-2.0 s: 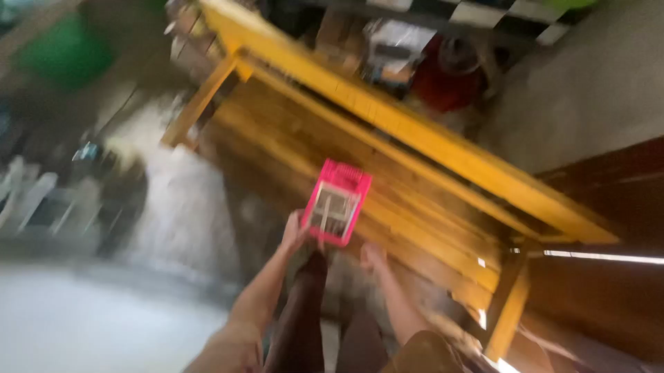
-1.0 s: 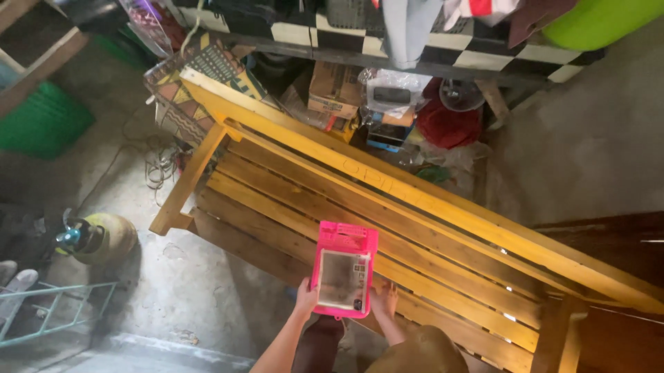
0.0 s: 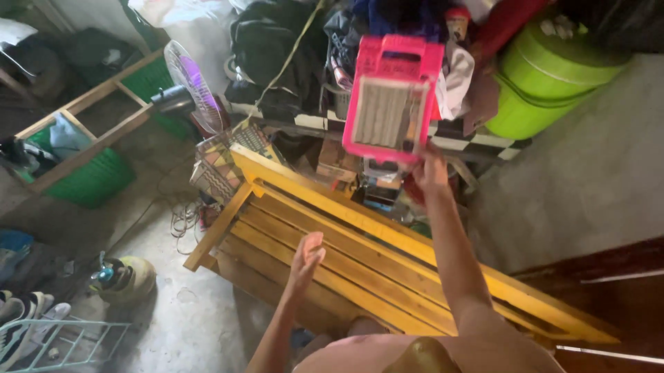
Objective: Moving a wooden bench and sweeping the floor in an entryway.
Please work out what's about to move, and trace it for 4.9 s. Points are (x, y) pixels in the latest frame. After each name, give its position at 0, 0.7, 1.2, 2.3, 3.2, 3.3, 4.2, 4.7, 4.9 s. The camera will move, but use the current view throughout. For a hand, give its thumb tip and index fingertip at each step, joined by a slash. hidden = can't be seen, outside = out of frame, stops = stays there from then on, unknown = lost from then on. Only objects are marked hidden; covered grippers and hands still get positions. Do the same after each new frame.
pink rectangular lamp: (393, 99) outside outside hidden hidden hidden hidden hidden hidden
yellow wooden bench: (368, 275) (368, 275) (368, 275) (368, 275) (368, 275) (368, 275) (367, 283) (362, 294) (355, 305)
left hand: (321, 250)/(317, 233) (337, 238)/(331, 225) (341, 242)/(335, 230) (338, 294)/(339, 286) (396, 249)/(400, 242) (384, 238)/(387, 232) (406, 247)/(414, 234) (398, 251)/(406, 240) (387, 267)/(397, 254)
right hand: (417, 147)/(415, 140) (425, 13)/(426, 12) (420, 19)/(421, 16) (440, 299)/(452, 291) outside outside (375, 356)/(369, 359) (357, 362)/(351, 369) (341, 368)/outside

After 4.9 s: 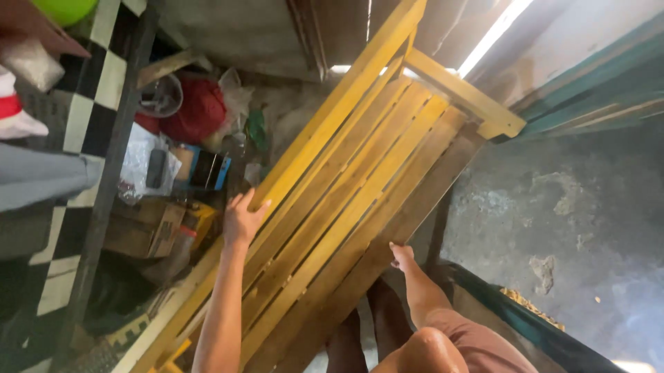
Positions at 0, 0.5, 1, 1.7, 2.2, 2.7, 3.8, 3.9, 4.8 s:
yellow wooden bench: (327, 223) (336, 212) (343, 202) (354, 215) (365, 227) (344, 231) (386, 235) (388, 237) (320, 298)
left hand: (269, 202)/(253, 187) (290, 177)/(273, 161) (308, 155)/(290, 145) (304, 181)/(284, 168) (322, 188)/(305, 172) (299, 182)/(283, 155) (351, 174)/(335, 161) (353, 178)/(338, 165) (236, 290)/(218, 284)
right hand: (389, 240)/(394, 246) (404, 226)/(411, 229) (409, 218)/(414, 221) (412, 242)/(417, 245) (416, 257)/(420, 260) (419, 255)/(429, 253) (426, 265)/(432, 265) (432, 262)/(435, 268) (393, 242)/(396, 243)

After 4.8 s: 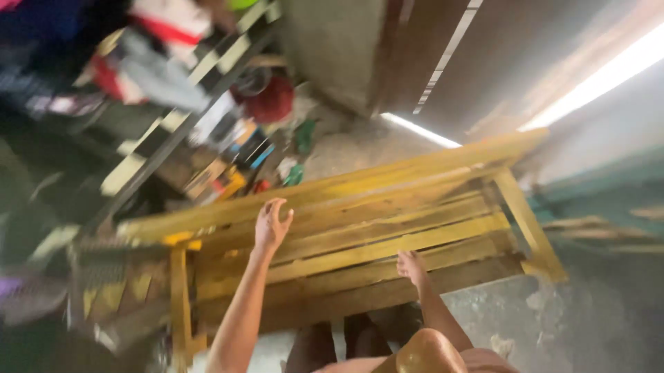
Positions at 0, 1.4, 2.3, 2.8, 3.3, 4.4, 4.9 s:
yellow wooden bench: (348, 243) (333, 233) (398, 226) (406, 220) (404, 231) (405, 236) (418, 240)
left hand: (291, 213)/(284, 202) (257, 206)/(255, 186) (389, 178)/(393, 158) (387, 180)/(386, 160) (383, 192)/(385, 173) (406, 193)/(405, 176) (409, 200)/(413, 181)
right hand: (398, 250)/(399, 252) (406, 165)/(401, 182) (418, 281)/(418, 288) (414, 285)/(410, 293) (410, 299)/(405, 302) (416, 288)/(423, 291) (411, 302)/(412, 309)

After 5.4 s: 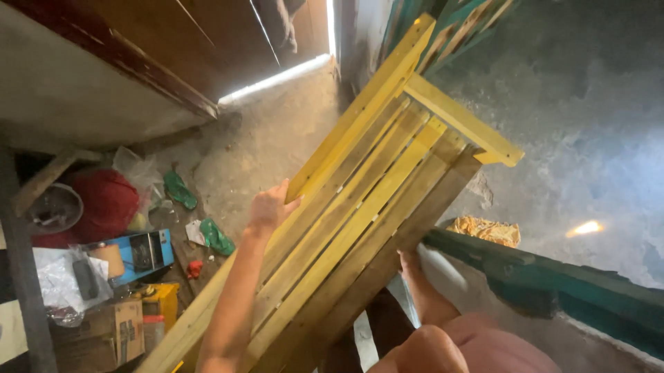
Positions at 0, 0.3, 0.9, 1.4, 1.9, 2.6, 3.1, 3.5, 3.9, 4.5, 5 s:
yellow wooden bench: (342, 223) (342, 219) (337, 219) (353, 205) (325, 211) (250, 305) (235, 306) (230, 285) (224, 260) (223, 273) (237, 275)
left hand: (301, 198)/(286, 176) (302, 208)/(284, 177) (281, 213)/(269, 197) (306, 185)/(294, 164) (267, 211)/(246, 191) outside outside outside (182, 358)/(177, 362) outside outside
right hand: (396, 247)/(405, 243) (383, 254)/(390, 249) (383, 254)/(391, 251) (396, 241)/(399, 241) (368, 250)/(367, 243) (133, 370)/(108, 367) (147, 342)/(134, 321) (135, 310)/(120, 297) (103, 288)/(91, 284) (110, 282)/(93, 271) (190, 299)/(177, 291)

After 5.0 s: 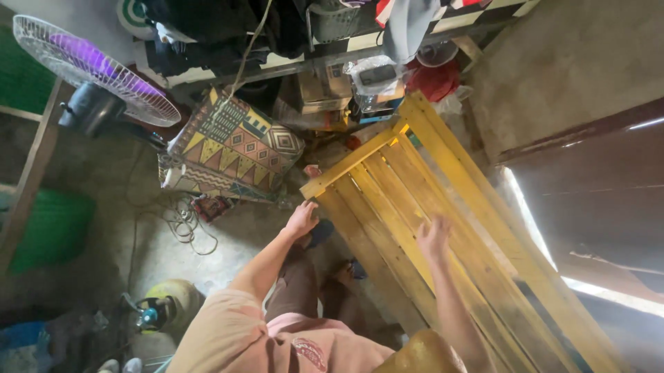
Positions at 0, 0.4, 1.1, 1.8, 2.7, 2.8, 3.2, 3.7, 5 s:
yellow wooden bench: (456, 275) (455, 254) (453, 268) (487, 283) (501, 322) (479, 325) (516, 337) (520, 351) (524, 367)
left hand: (318, 217)/(318, 204) (332, 173)/(331, 155) (351, 175)/(349, 149) (391, 193)/(389, 166) (438, 201)/(451, 182) (456, 208)/(472, 193) (573, 293)/(612, 298) (585, 335)/(597, 328) (545, 286)/(558, 280)
right hand: (423, 222)/(432, 214) (376, 275)/(377, 278) (388, 286)/(381, 290) (420, 304)/(414, 305) (421, 319)/(421, 321) (420, 318)/(419, 320) (435, 332)/(426, 348) (451, 355)/(441, 351) (415, 311)/(405, 308)

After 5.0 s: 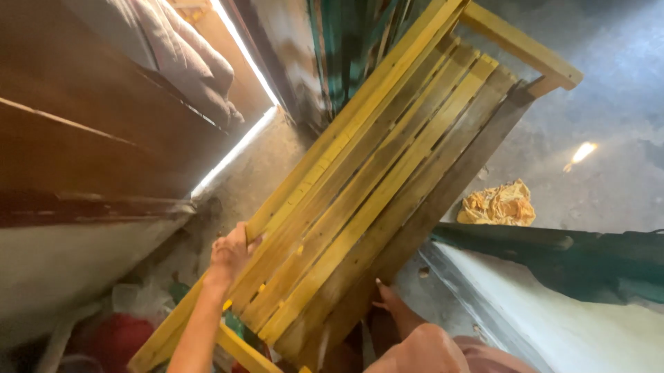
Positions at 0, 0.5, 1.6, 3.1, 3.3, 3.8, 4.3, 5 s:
yellow wooden bench: (368, 186) (369, 179) (366, 172) (388, 154) (379, 150) (385, 143) (391, 132) (420, 101)
left hand: (260, 244)/(246, 233) (269, 215)/(251, 210) (197, 314)/(193, 314) (274, 262)/(270, 264) (278, 267)/(273, 269) (257, 194)/(260, 177) (282, 156)/(295, 130) (353, 89)/(366, 68)
right hand: (374, 278)/(378, 280) (377, 269)/(382, 270) (371, 265)/(374, 264) (389, 233)/(391, 237) (378, 238)/(388, 239) (310, 273)/(320, 275) (289, 301)/(305, 287) (347, 241)/(358, 228)

